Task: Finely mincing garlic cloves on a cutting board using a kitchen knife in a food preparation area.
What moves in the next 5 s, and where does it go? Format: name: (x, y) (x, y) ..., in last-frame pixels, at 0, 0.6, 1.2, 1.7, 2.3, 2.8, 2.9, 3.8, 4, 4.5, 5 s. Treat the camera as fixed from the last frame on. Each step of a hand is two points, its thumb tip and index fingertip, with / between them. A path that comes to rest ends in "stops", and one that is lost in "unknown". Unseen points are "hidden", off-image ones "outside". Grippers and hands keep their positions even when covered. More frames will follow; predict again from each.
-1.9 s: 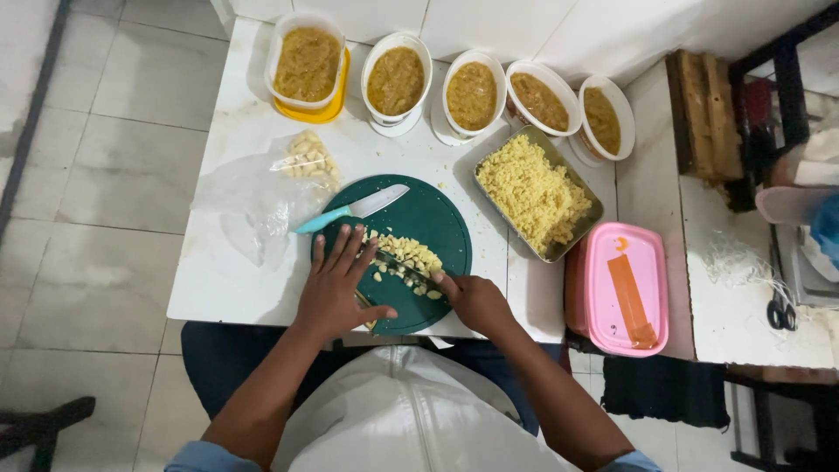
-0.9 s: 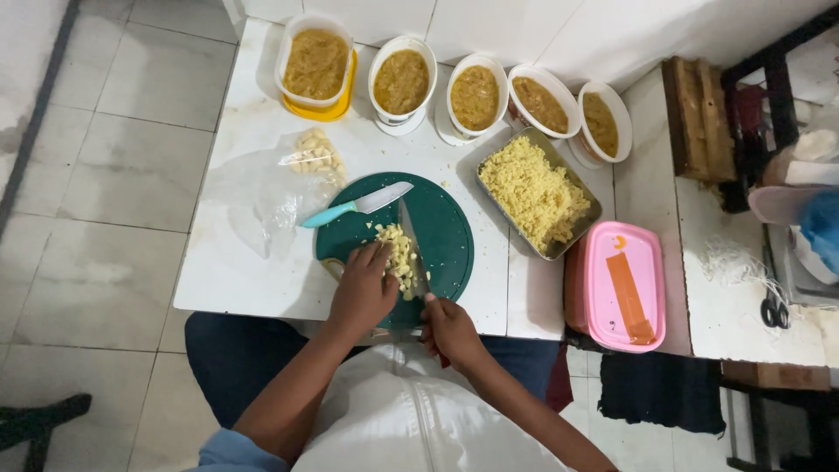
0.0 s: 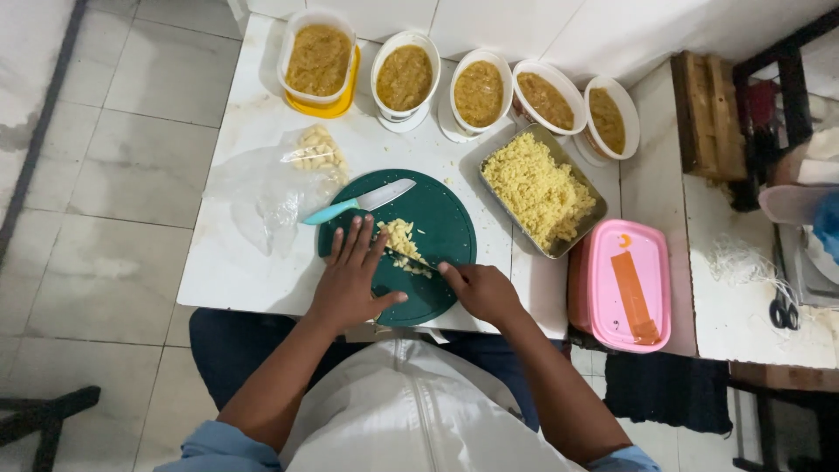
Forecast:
large steel kitchen knife: (414, 262) (409, 265) (411, 263) (406, 264) (413, 256) (417, 248) (416, 247) (414, 244) (414, 242) (418, 238) (408, 258)
left hand: (409, 292)/(386, 229) (411, 308)/(385, 235) (409, 310)/(389, 233) (405, 316)/(384, 238) (409, 305)/(388, 227) (412, 298)/(390, 218) (410, 294)/(390, 219) (412, 282)/(384, 214) (410, 278)/(387, 213) (411, 288)/(390, 212) (409, 302)/(376, 225)
right hand: (443, 263)/(459, 295) (440, 270)/(456, 293) (437, 267)/(454, 292) (433, 273)/(451, 293) (438, 262)/(456, 285) (443, 252)/(461, 278) (441, 251)/(459, 277) (435, 245)/(453, 270) (438, 242)/(455, 270) (439, 242)/(458, 263) (436, 268)/(450, 283)

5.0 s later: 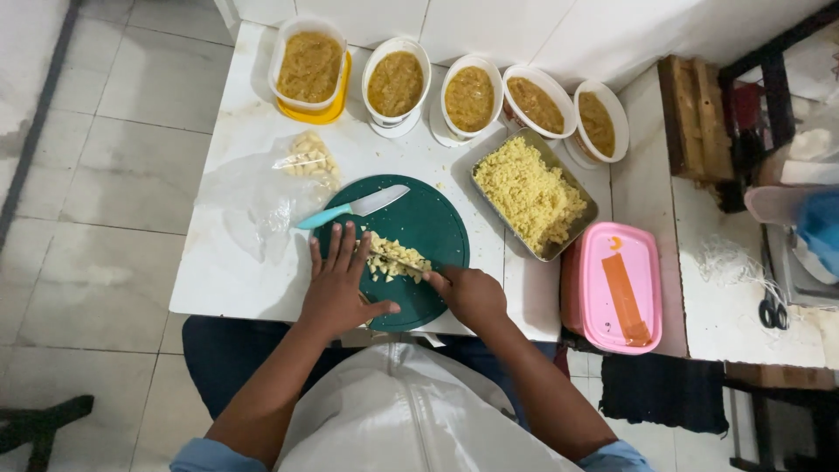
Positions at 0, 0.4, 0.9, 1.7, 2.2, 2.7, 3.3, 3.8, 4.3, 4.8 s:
left hand: (402, 307)/(369, 232) (399, 311)/(367, 233) (393, 317)/(362, 238) (397, 313)/(369, 230) (397, 315)/(370, 237) (401, 312)/(374, 232) (400, 299)/(374, 223) (399, 304)/(372, 227) (393, 295)/(365, 214) (401, 298)/(376, 212)
right hand: (429, 274)/(444, 289) (429, 273)/(445, 287) (419, 281)/(440, 299) (425, 273)/(441, 299) (426, 277)/(442, 304) (431, 272)/(449, 299) (429, 264)/(446, 289) (427, 266)/(443, 287) (424, 258)/(441, 278) (433, 251)/(449, 277)

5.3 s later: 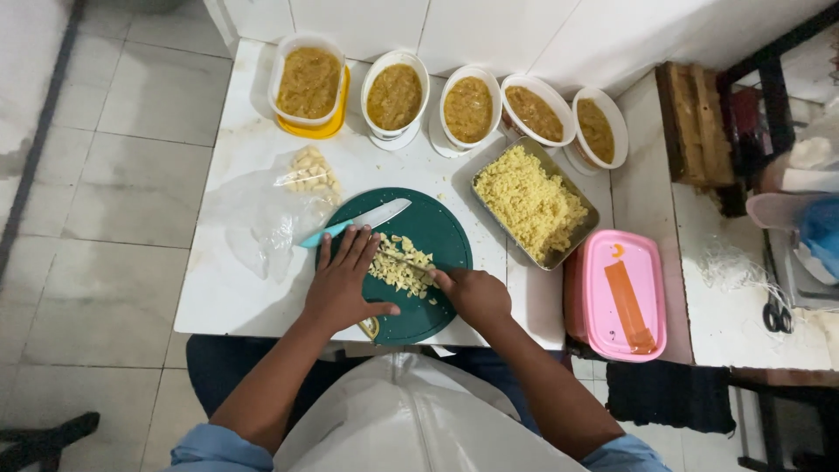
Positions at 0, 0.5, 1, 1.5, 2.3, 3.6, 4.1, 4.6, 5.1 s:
large steel kitchen knife: (406, 262) (412, 241) (414, 268) (410, 268) (400, 275) (404, 269) (404, 256) (409, 268) (404, 266)
left hand: (401, 311)/(378, 234) (407, 290)/(388, 210) (412, 316)/(387, 238) (406, 320)/(378, 233) (396, 328)/(365, 241) (404, 320)/(374, 235) (401, 307)/(370, 222) (406, 323)/(378, 237) (403, 312)/(373, 231)
right hand: (433, 270)/(451, 291) (440, 244)/(454, 264) (441, 277)/(458, 294) (438, 274)/(456, 294) (432, 282)/(450, 306) (434, 274)/(453, 293) (435, 261)/(455, 285) (440, 277)/(458, 293) (435, 271)/(448, 288)

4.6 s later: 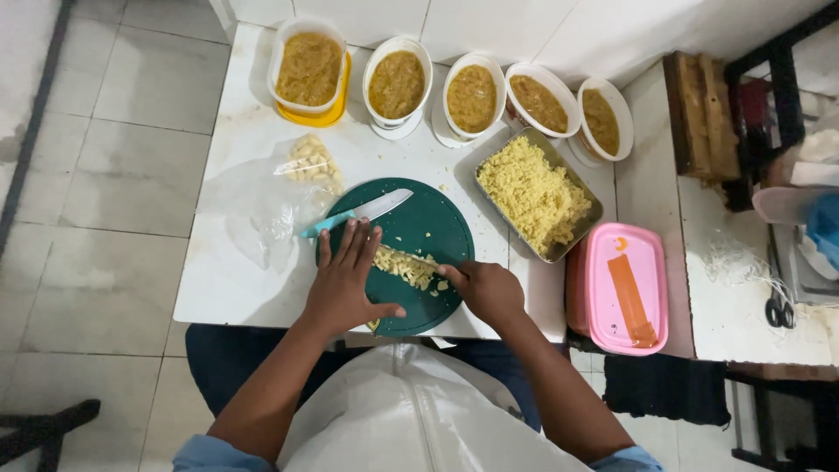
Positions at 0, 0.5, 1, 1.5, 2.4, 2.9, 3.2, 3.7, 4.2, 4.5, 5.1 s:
large steel kitchen knife: (410, 260) (406, 257) (400, 263) (392, 275) (405, 262) (399, 261) (400, 263) (399, 265) (396, 271) (393, 279) (403, 267)
left hand: (407, 315)/(380, 228) (404, 303)/(375, 222) (397, 308)/(369, 225) (389, 322)/(360, 239) (403, 307)/(371, 226) (400, 305)/(367, 228) (399, 310)/(362, 226) (397, 311)/(363, 230) (395, 319)/(362, 238) (397, 324)/(359, 242) (408, 314)/(372, 234)
right hand: (442, 268)/(460, 286) (437, 263)/(450, 280) (425, 271)/(440, 283) (423, 286)/(438, 302) (433, 268)/(447, 284) (429, 268)/(446, 283) (431, 271)/(446, 286) (428, 274)/(445, 291) (425, 281)/(443, 298) (423, 287)/(438, 307) (434, 271)/(449, 281)

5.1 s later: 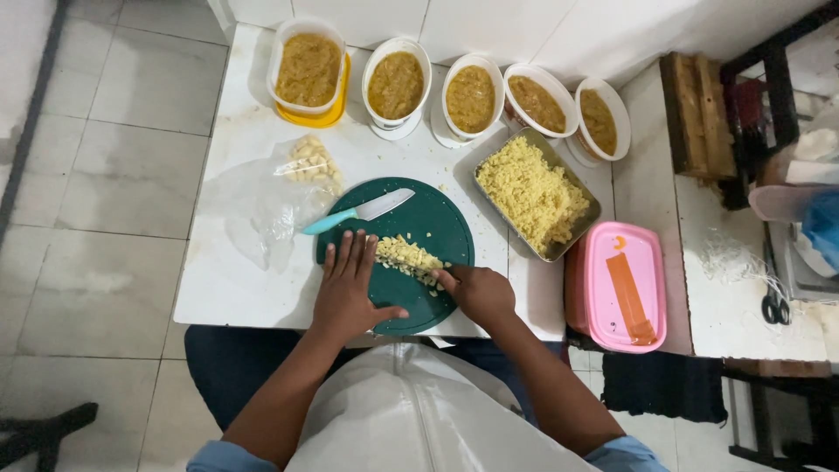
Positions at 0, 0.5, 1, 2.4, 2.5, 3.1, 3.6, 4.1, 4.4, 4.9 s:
large steel kitchen knife: (405, 267) (406, 265) (407, 258) (419, 252) (418, 252) (416, 261) (406, 267) (407, 268) (406, 269) (406, 261)
left hand: (410, 314)/(374, 236) (408, 316)/(374, 235) (410, 306)/(377, 226) (417, 303)/(388, 222) (415, 304)/(390, 222) (415, 319)/(383, 230) (406, 326)/(372, 239) (408, 321)/(378, 240) stops
right hand: (436, 272)/(451, 282) (433, 267)/(451, 282) (436, 260)/(453, 278) (452, 258)/(467, 277) (447, 259)/(461, 275) (445, 269)/(459, 287) (438, 275)/(454, 292) (436, 275)/(455, 301) (437, 277)/(455, 293) (438, 268)/(457, 289)

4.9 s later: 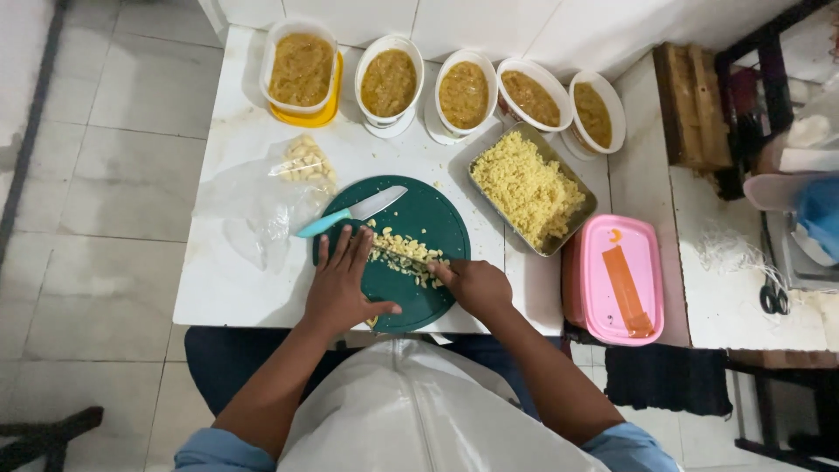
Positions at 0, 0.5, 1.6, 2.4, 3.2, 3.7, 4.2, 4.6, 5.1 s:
large steel kitchen knife: (401, 257) (409, 253) (417, 247) (412, 261) (410, 251) (411, 251) (409, 253) stops
left hand: (403, 311)/(372, 232) (411, 309)/(380, 229) (411, 295)/(393, 215) (408, 317)/(384, 232) (406, 294)/(387, 219) (406, 295)/(383, 217) (408, 298)/(381, 220) (407, 296)/(381, 214) (405, 305)/(378, 224)
right hand: (433, 262)/(452, 284) (438, 261)/(456, 279) (446, 254)/(462, 267) (444, 273)/(460, 286) (438, 260)/(454, 277) (440, 260)/(456, 277) (437, 265)/(455, 277) (441, 257)/(456, 283) (433, 269)/(451, 288)

